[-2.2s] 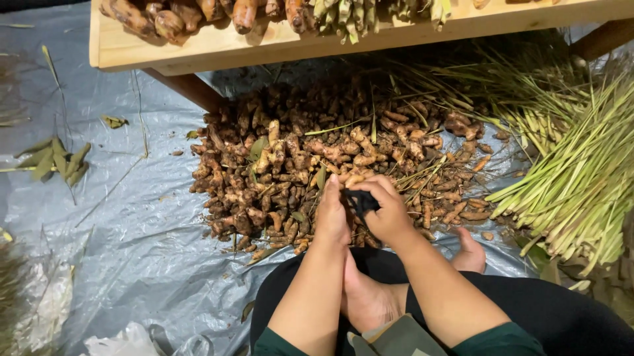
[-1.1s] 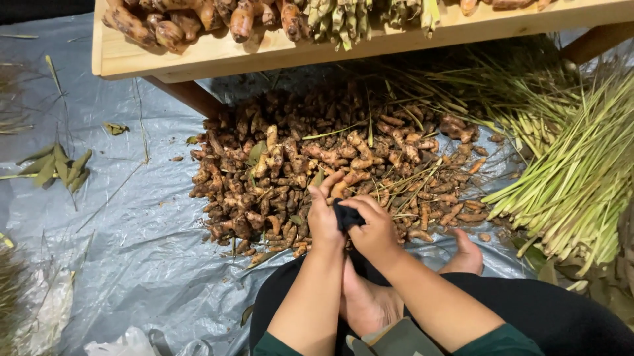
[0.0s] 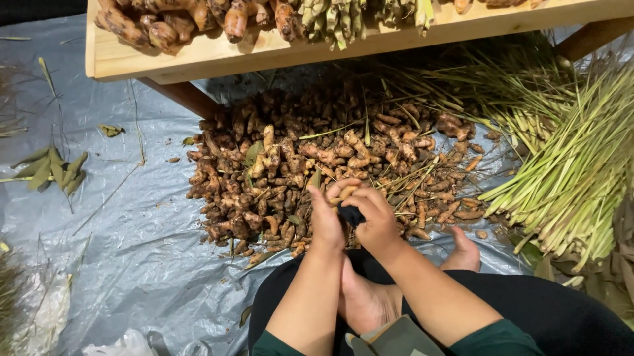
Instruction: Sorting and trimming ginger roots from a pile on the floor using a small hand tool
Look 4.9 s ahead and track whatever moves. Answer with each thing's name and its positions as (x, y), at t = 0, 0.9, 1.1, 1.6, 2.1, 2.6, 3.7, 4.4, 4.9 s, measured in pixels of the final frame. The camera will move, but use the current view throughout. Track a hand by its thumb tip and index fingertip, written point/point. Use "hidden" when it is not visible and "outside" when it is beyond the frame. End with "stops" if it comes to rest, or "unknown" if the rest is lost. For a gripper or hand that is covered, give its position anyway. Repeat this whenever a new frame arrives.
black cleaning cloth: (351, 215) (346, 217) (345, 220) (361, 203) (368, 198) (374, 200) (364, 209) (361, 193) (363, 193)
branched ginger root: (344, 195) (341, 195) (343, 195) (344, 198) (341, 199) (344, 203) (340, 204) (349, 197) (352, 205)
left hand: (303, 186)/(355, 180) (302, 187)/(352, 180) (313, 186)/(354, 179) (339, 190)/(344, 176) (334, 192)/(334, 177) (324, 185)/(342, 191) (320, 185)/(332, 189) (347, 187)/(348, 208) (336, 188)/(348, 202)
right hand: (363, 202)/(340, 203) (359, 205)/(338, 204) (362, 211)/(337, 207) (371, 192)/(352, 192) (367, 189)/(357, 190) (377, 185)/(365, 189) (359, 196)/(354, 195) (364, 196)/(364, 190) (364, 188)/(363, 180)

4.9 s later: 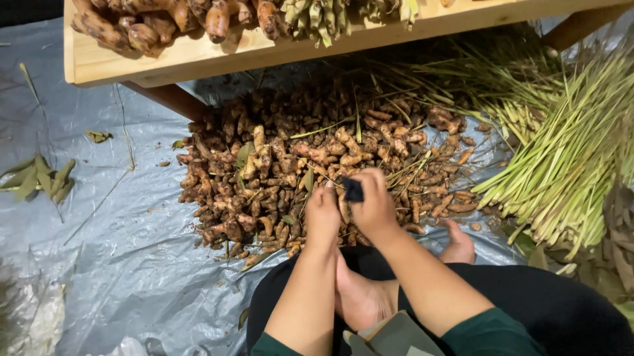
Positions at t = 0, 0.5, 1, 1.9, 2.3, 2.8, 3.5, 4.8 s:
black cleaning cloth: (353, 190) (349, 205) (346, 215) (345, 209) (345, 210) (333, 214) (348, 205) (327, 229)
branched ginger root: (343, 203) (324, 202) (324, 202) (336, 208) (338, 214) (338, 211) (339, 207) (310, 203)
left hand: (325, 187)/(339, 200) (305, 183)/(315, 193) (304, 182)/(318, 192) (323, 184)/(337, 183) (334, 187)/(337, 188) (317, 183)/(324, 192) (324, 187)/(336, 188) (284, 189)/(305, 193)
right hand: (354, 185)/(352, 177) (339, 204)/(340, 195) (342, 204)/(334, 206) (346, 194)/(336, 197) (352, 193)/(338, 195) (336, 209)/(326, 199) (348, 194)/(336, 188) (330, 229)/(316, 218)

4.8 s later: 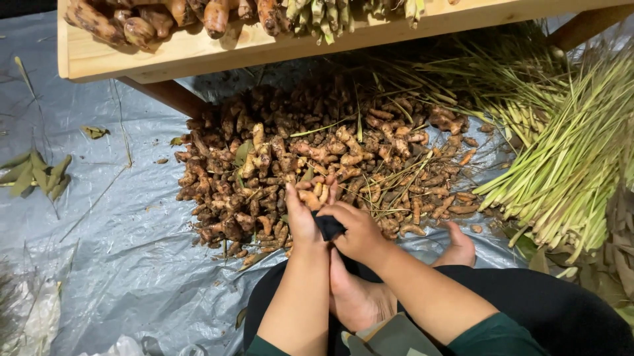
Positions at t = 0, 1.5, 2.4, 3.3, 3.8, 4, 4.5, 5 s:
black cleaning cloth: (329, 226) (343, 212) (341, 216) (364, 213) (368, 200) (348, 211) (345, 216) (351, 214)
branched ginger root: (312, 199) (317, 197) (330, 191) (339, 192) (330, 200) stops
left hand: (286, 184)/(307, 188) (298, 182)/(311, 189) (306, 179)/(314, 187) (334, 183)/(336, 195) (310, 179)/(316, 188) (319, 180)/(327, 189) (311, 178)/(342, 179) (320, 183)/(355, 172)
right hand: (332, 226)/(318, 215) (343, 203)/(334, 200) (340, 207)/(332, 199) (354, 194)/(359, 197) (361, 182)/(364, 177) (334, 206)/(333, 200) (348, 211)/(336, 201) (345, 215)/(339, 204)

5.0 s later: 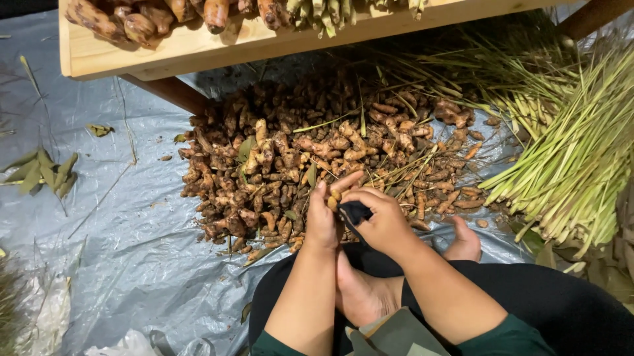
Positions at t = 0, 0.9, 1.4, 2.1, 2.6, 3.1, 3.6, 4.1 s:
black cleaning cloth: (354, 212) (348, 223) (339, 218) (364, 188) (387, 186) (387, 189) (389, 182) (374, 179)
branched ginger root: (334, 200) (333, 193) (332, 190) (345, 182) (350, 185) (350, 186) (348, 180) (354, 177)
left hand: (322, 180)/(358, 169) (319, 180)/(336, 167) (314, 179)/(328, 169) (347, 183)/(342, 161) (317, 176)/(343, 161) (331, 180)/(343, 160) (349, 195)/(340, 162) (358, 191)/(348, 169)
right hand: (348, 212)/(341, 201) (345, 224)/(335, 214) (339, 219)/(330, 209) (363, 183)/(355, 173) (390, 163)/(384, 158) (392, 165)/(385, 165) (379, 170)/(392, 150) (380, 175)/(366, 164)

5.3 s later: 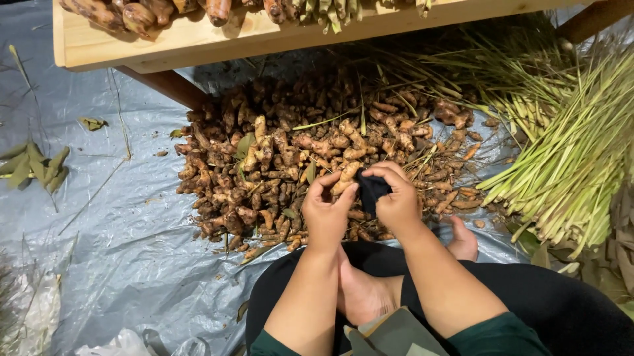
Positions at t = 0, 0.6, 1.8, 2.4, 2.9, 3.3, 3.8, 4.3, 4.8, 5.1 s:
black cleaning cloth: (372, 191) (371, 189) (365, 187) (383, 187) (371, 196) (376, 187) (381, 180) (379, 176) (378, 182) (376, 187)
branched ginger root: (345, 179) (348, 181) (345, 179) (360, 187) (357, 195) (349, 188) (366, 202) (363, 201) (356, 184) (357, 192)
left hand: (356, 186)/(339, 174) (352, 188)/(336, 183) (354, 185)/(334, 168) (338, 180)/(351, 170) (348, 186)/(344, 175) (335, 187)/(334, 176) (366, 200)/(358, 186) (356, 192)/(351, 180) (362, 194)/(352, 180) (367, 196)/(355, 182)
right hand: (367, 179)/(364, 176) (370, 178)/(370, 173) (367, 183)/(361, 168) (382, 174)/(369, 168) (362, 187)/(358, 188) (375, 185)/(365, 176) (379, 167)/(371, 167) (379, 168)/(373, 172) (375, 170)/(370, 168) (357, 190)/(366, 173)

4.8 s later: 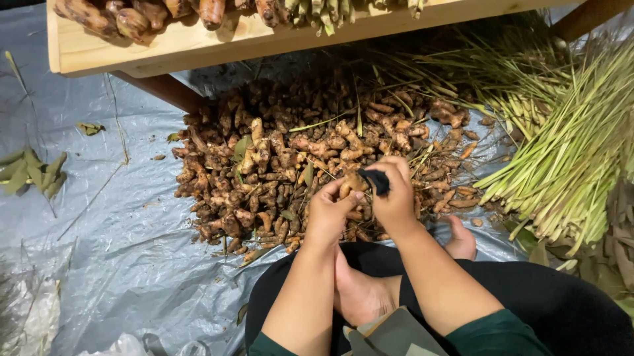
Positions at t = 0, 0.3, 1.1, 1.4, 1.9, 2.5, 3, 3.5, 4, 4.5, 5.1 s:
black cleaning cloth: (375, 181) (373, 186) (372, 186) (371, 187) (366, 194) (365, 193) (370, 191) (400, 178) (388, 192) (371, 196) (387, 189)
branched ginger root: (354, 184) (355, 191) (352, 190) (343, 182) (348, 194) (344, 184) (349, 187) (367, 187) (355, 185) (345, 189) (347, 167)
left hand: (360, 194)/(349, 180) (364, 196)/(353, 181) (361, 193)/(353, 176) (360, 187)/(350, 173) (358, 191)/(355, 184) (351, 192)/(344, 178) (356, 194)/(351, 179) (368, 197)/(360, 182) (349, 194)/(349, 180) (343, 192)/(347, 188) (339, 182)/(340, 167)
right hand: (372, 169)/(367, 167) (354, 189)/(364, 172) (371, 177)/(362, 175) (371, 180)/(361, 174) (368, 181)/(360, 178) (368, 189)/(358, 180) (376, 189)/(364, 178) (392, 170)/(393, 166) (376, 183)/(376, 184) (362, 189)/(359, 186) (372, 178)/(370, 168)

